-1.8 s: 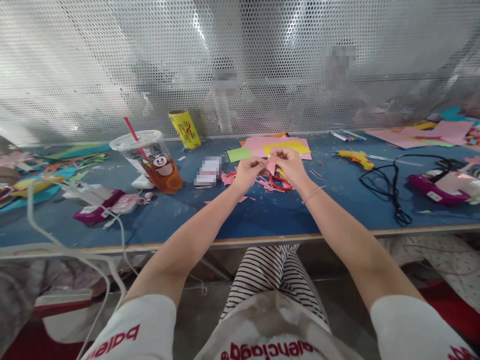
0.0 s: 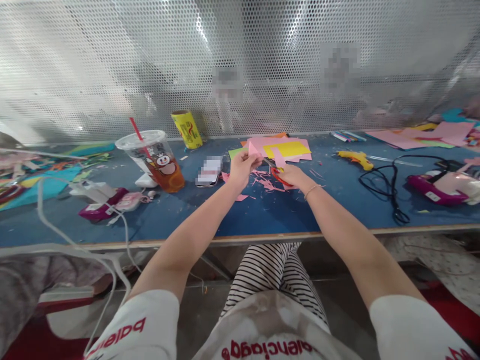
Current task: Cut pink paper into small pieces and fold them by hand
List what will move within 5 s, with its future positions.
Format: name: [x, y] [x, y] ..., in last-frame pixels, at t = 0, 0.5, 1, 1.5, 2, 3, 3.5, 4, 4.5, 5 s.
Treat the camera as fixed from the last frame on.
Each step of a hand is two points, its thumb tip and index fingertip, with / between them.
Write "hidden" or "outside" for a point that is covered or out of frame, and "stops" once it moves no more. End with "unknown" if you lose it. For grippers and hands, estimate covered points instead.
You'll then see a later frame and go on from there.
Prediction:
folded pink paper: [254, 149] [241, 144] [242, 144] [242, 143] [242, 143] [246, 151] [227, 144] [192, 140] [199, 143] [206, 143]
scissors with red and yellow handles: [277, 173] [270, 164] [268, 165] [266, 166] [266, 166] [286, 160] [285, 159] [293, 161] stops
thin pink paper trimmings: [263, 181] [263, 181] [263, 181] [263, 181] [263, 181] [263, 181] [263, 181] [250, 152] [240, 170] [256, 166]
left hand: [258, 154]/[255, 154] [246, 144]/[245, 147] [246, 146]/[247, 149] [247, 145]/[248, 148] [247, 146]/[246, 148] [246, 148]/[247, 159] [227, 143]/[226, 148] [190, 140]/[192, 143] [197, 142]/[198, 145] [203, 142]/[203, 146]
right hand: [273, 174]/[278, 174] [263, 168]/[268, 170] unknown

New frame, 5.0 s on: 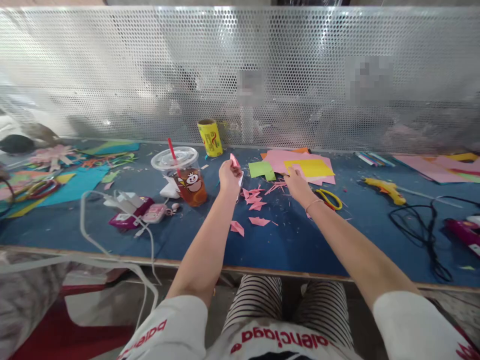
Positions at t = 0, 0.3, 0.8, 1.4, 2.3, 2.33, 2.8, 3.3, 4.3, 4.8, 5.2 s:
folded pink paper: [235, 162] [239, 161] [257, 167] [282, 195] [284, 189] [284, 189] [282, 184] [290, 190] [290, 190] [293, 190] [294, 191]
small pink paper cutout: hidden [253, 199] [275, 190] [297, 187] [299, 185] [299, 186] [292, 196] hidden hidden hidden hidden
thin pink paper trimmings: [282, 188] [293, 184] stops
left hand: [232, 161]/[232, 165] [238, 160]/[236, 163] [259, 167]/[256, 170] [284, 194]/[283, 195] [276, 193]/[286, 192] [277, 193]/[287, 191] [287, 192]/[286, 185] [291, 190]/[288, 190] [292, 187]/[289, 188] stops

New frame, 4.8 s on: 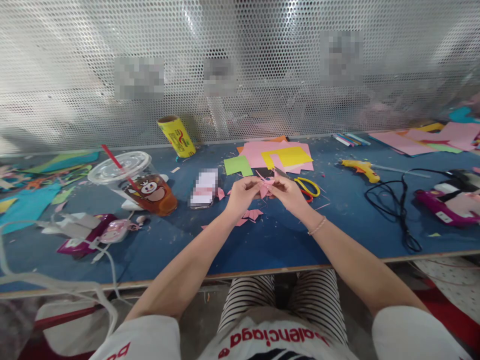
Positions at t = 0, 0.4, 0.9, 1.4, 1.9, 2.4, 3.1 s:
folded pink paper: [265, 187] [267, 188] [268, 190] [268, 187] [269, 188] [259, 180] [252, 175]
scissors with red and yellow handles: [301, 185] [301, 185] [301, 185] [301, 185] [301, 185] [292, 186] [280, 176]
left hand: [264, 185]/[263, 184] [265, 185]/[265, 187] [267, 188]/[266, 193] [267, 189]/[266, 192] [268, 186]/[268, 191] [257, 178]/[256, 178] [253, 177]/[249, 175]
right hand: [267, 187]/[268, 188] [269, 188]/[270, 187] [268, 188]/[267, 187] [269, 189]/[266, 175] [277, 184]/[274, 175] [292, 190]/[300, 189] [274, 186]/[279, 185]

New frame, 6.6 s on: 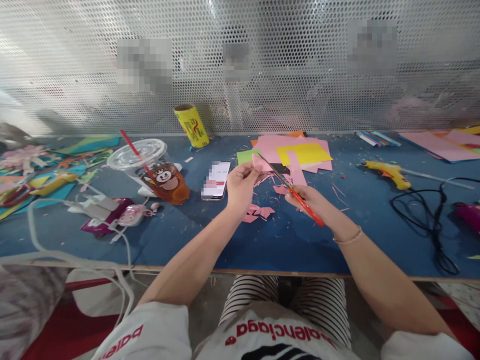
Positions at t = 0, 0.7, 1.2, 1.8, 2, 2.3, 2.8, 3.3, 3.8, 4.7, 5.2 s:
folded pink paper: [260, 164] [261, 164] [264, 164] [266, 167] [265, 167] [266, 169] [269, 171] [269, 172] [271, 175] [275, 178] [277, 180]
scissors with red and yellow handles: [290, 189] [290, 190] [291, 189] [291, 189] [291, 189] [290, 190] [289, 190] [288, 190] [288, 188] [319, 196] [319, 196]
left hand: [262, 167]/[261, 164] [263, 167]/[262, 165] [267, 169]/[265, 167] [269, 170]/[268, 170] [267, 170]/[264, 171] [267, 171]/[264, 173] [270, 173]/[267, 176] [270, 173]/[268, 175] [272, 175]/[270, 177] [275, 181]/[274, 178] [272, 182]/[273, 177]

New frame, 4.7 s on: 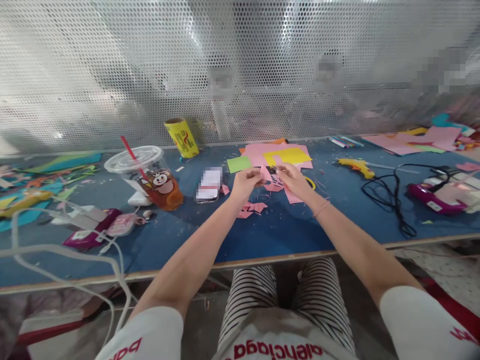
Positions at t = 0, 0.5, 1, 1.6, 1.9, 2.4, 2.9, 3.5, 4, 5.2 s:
right hand: [280, 171]/[276, 168] [266, 172]/[267, 174] [268, 176]/[264, 173] [267, 178]/[265, 179] [270, 180]/[263, 182] [270, 171]/[271, 171] [269, 175]/[269, 175] [269, 177]/[267, 175] [274, 169]/[276, 171] [269, 173]/[273, 175]

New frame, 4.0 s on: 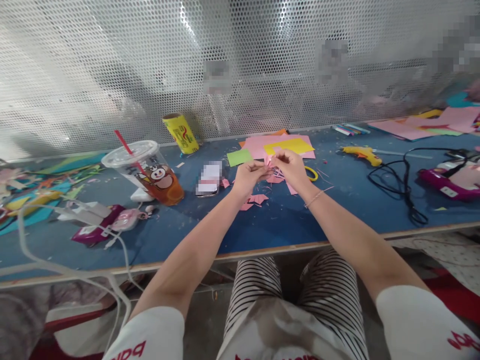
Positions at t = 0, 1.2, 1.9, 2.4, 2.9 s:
folded pink paper: [271, 163] [271, 165] [268, 167] [258, 159] [245, 154]
scissors with red and yellow handles: [306, 173] [306, 173] [306, 173] [290, 170] hidden
left hand: [270, 168]/[267, 167] [270, 169]/[268, 169] [271, 165]/[267, 171] [260, 158]/[259, 163] [245, 153]/[244, 162]
right hand: [272, 159]/[274, 161] [267, 163]/[271, 166] [267, 162]/[272, 170] [290, 177]/[296, 174] unknown

